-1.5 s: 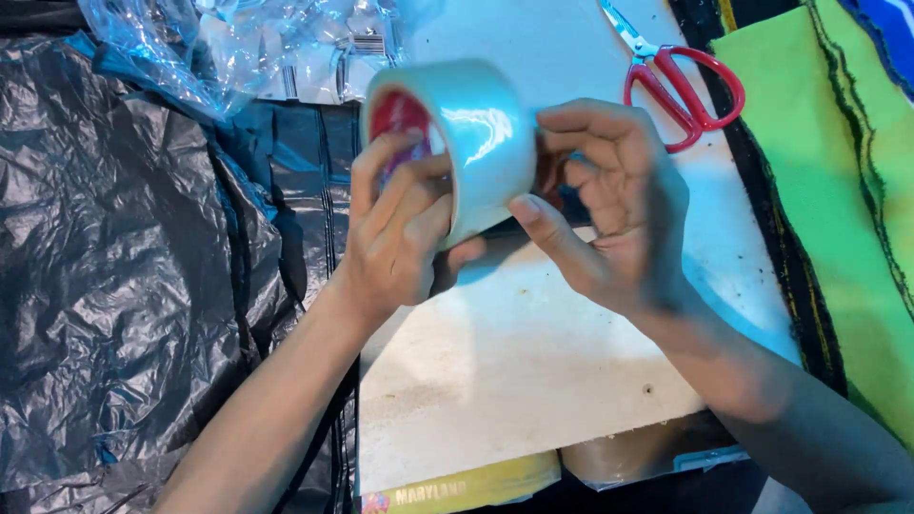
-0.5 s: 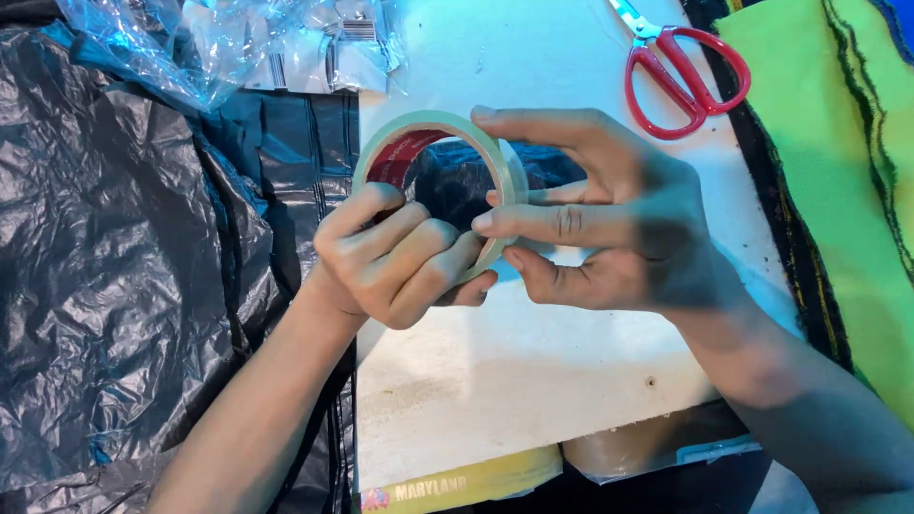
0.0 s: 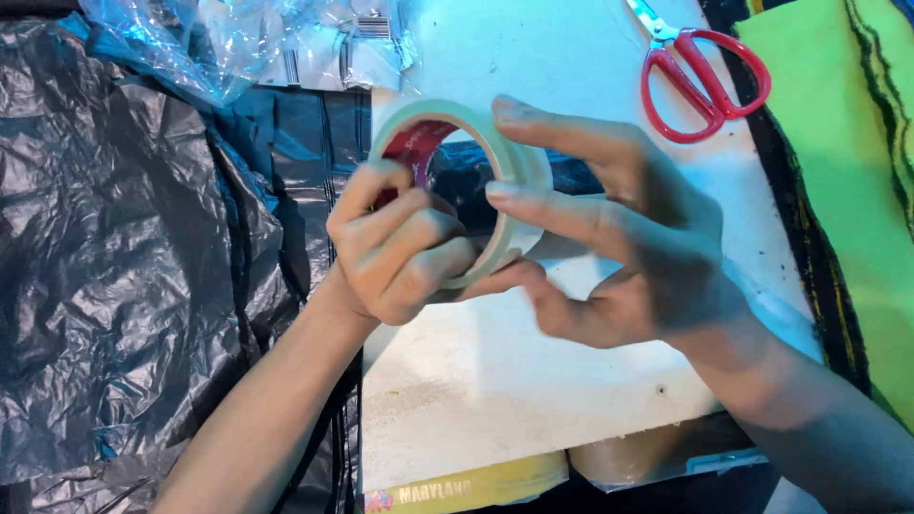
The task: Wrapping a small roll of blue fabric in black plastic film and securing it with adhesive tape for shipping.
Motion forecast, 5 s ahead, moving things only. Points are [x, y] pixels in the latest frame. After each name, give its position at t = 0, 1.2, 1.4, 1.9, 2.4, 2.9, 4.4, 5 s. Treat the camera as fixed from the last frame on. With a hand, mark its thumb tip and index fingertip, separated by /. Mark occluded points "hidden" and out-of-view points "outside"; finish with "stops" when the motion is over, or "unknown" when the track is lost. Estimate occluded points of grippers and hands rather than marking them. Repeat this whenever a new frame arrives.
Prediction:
roll of clear tape with red core: [460, 191] [413, 137] [416, 136] [557, 134] [445, 155] [455, 164] stops
left hand: [461, 255]/[466, 245] [486, 197]/[421, 188] [472, 187]/[425, 188] [441, 265]/[407, 267] [473, 304]/[470, 236] [499, 229]/[441, 267] [458, 222]/[425, 276] [472, 231]/[435, 284]
right hand: [514, 265]/[504, 199] [480, 204]/[508, 165] [489, 200]/[535, 137] [545, 242]/[574, 164] [534, 214]/[602, 52] [516, 217]/[496, 205] [512, 227]/[477, 179] [517, 226]/[483, 199]

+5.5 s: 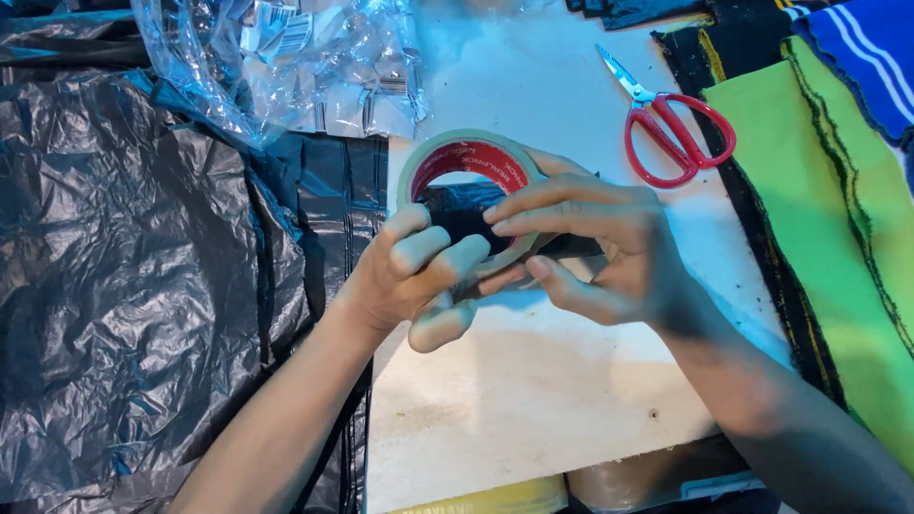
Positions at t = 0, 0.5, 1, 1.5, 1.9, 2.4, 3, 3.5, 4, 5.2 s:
roll of clear tape with red core: [468, 201] [471, 201] [471, 200] [434, 172] [440, 175] [455, 184] [443, 181] [475, 221] stops
left hand: [478, 260]/[458, 305] [479, 261]/[458, 309] [510, 260]/[459, 307] [457, 244]/[461, 285] [446, 267]/[472, 295] [454, 280]/[480, 309] [454, 260]/[460, 300] [456, 268]/[457, 313] [503, 262]/[459, 302] [479, 287]/[467, 277]
right hand: [528, 261]/[500, 233] [527, 247]/[495, 244] [546, 247]/[506, 200] [510, 216]/[515, 196] [518, 207]/[523, 199] [533, 225]/[535, 218] [545, 210]/[549, 152] [524, 276]/[515, 245] [519, 272]/[497, 259] [519, 252]/[500, 268]

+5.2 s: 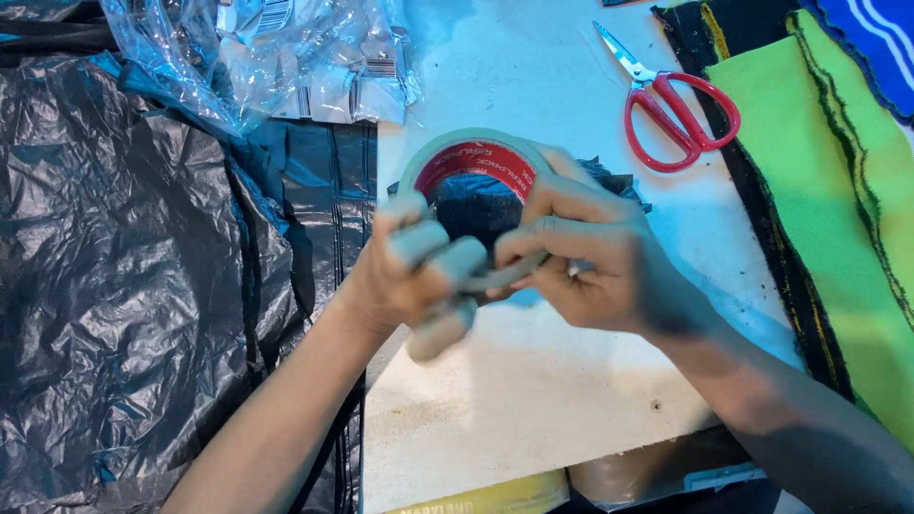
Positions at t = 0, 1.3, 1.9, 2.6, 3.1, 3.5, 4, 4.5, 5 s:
left hand: [475, 280]/[462, 269] [443, 255]/[450, 301] [459, 250]/[462, 300] [431, 258]/[450, 300] [437, 253]/[453, 299] [439, 238]/[456, 288] [443, 237]/[455, 290] [442, 243]/[456, 287] [441, 246]/[451, 288]
right hand: [517, 242]/[497, 260] [514, 272]/[490, 253] [514, 276]/[502, 258] [526, 276]/[502, 257] [529, 242]/[501, 249] [519, 272]/[497, 246] [521, 261]/[495, 242] [517, 272]/[494, 241] [511, 289]/[494, 245]

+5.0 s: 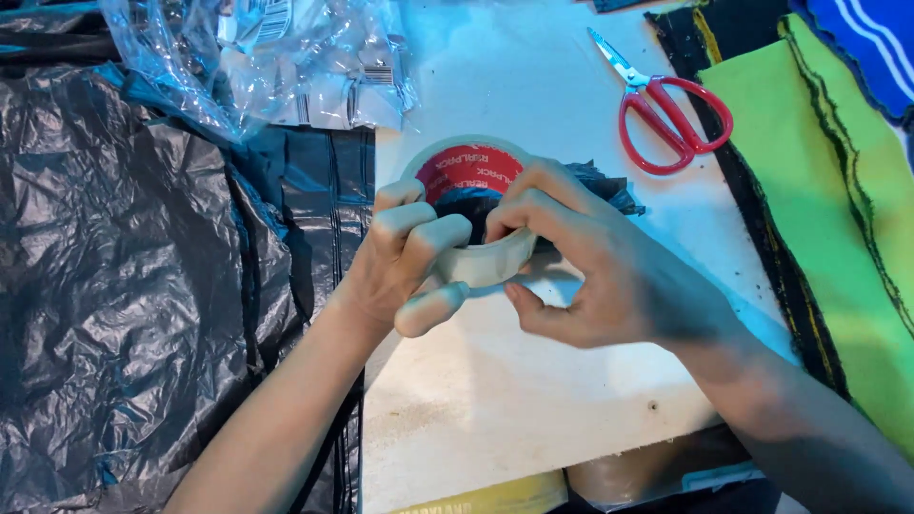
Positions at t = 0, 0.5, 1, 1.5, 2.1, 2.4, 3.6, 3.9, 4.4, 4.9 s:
roll of clear tape with red core: [471, 210] [472, 213] [474, 215] [474, 214] [474, 218] [473, 214] [475, 216] [472, 214] [438, 185] [424, 170]
left hand: [438, 249]/[447, 290] [443, 243]/[450, 289] [456, 238]/[446, 288] [453, 231]/[443, 283] [464, 238]/[447, 286] [453, 237]/[446, 289] [460, 242]/[450, 290] [461, 238]/[455, 291] [495, 224]/[411, 266] [445, 233]/[465, 272]
right hand: [506, 290]/[489, 247] [520, 281]/[496, 249] [520, 281]/[487, 239] [521, 278]/[473, 202] [527, 275]/[477, 205] [514, 275]/[484, 215] [523, 256]/[480, 206] [523, 267]/[480, 196] [545, 201]/[526, 133] [502, 203]/[508, 189]

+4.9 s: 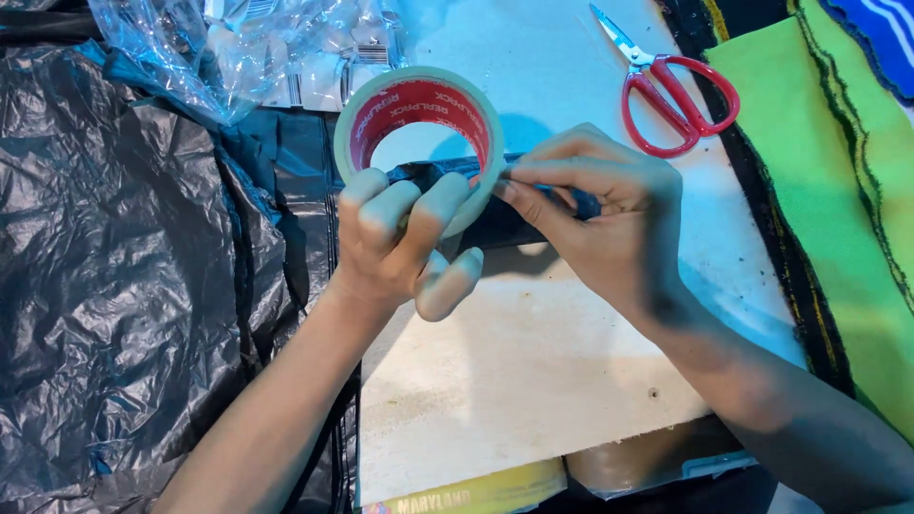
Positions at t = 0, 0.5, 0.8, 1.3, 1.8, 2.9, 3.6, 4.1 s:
roll of clear tape with red core: [418, 150] [426, 151] [418, 147] [431, 149] [442, 153] [439, 146] [451, 156] [433, 164]
left hand: [441, 217]/[462, 257] [435, 207]/[471, 265] [460, 189]/[464, 248] [464, 230]/[482, 264] [472, 174]/[481, 203] [469, 212]/[488, 240] [484, 205]/[470, 221] [452, 171]/[437, 205]
right hand: [500, 185]/[506, 170] [521, 171]/[522, 172] [517, 180]/[519, 145] [516, 179]/[523, 173] [528, 168]/[535, 168] [519, 184]/[530, 156] [571, 137]/[573, 143] [581, 141]/[554, 122]

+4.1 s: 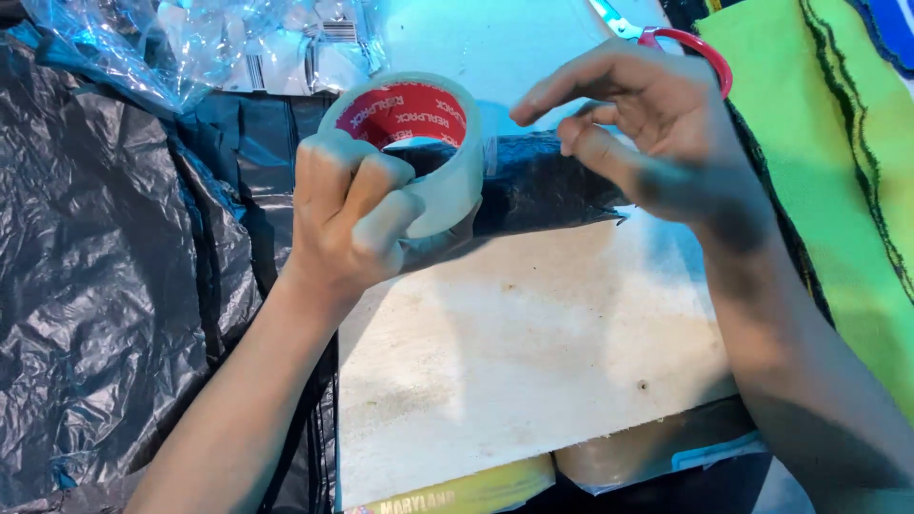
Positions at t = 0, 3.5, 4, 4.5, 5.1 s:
roll of clear tape with red core: [406, 153] [443, 13] [435, 32] [419, 15] [414, 27]
red-handled scissors: [654, 37] [654, 37] [654, 37] [654, 37] [620, 43]
left hand: [428, 159]/[409, 198] outside [427, 24]/[494, 2] outside [436, 11]/outside

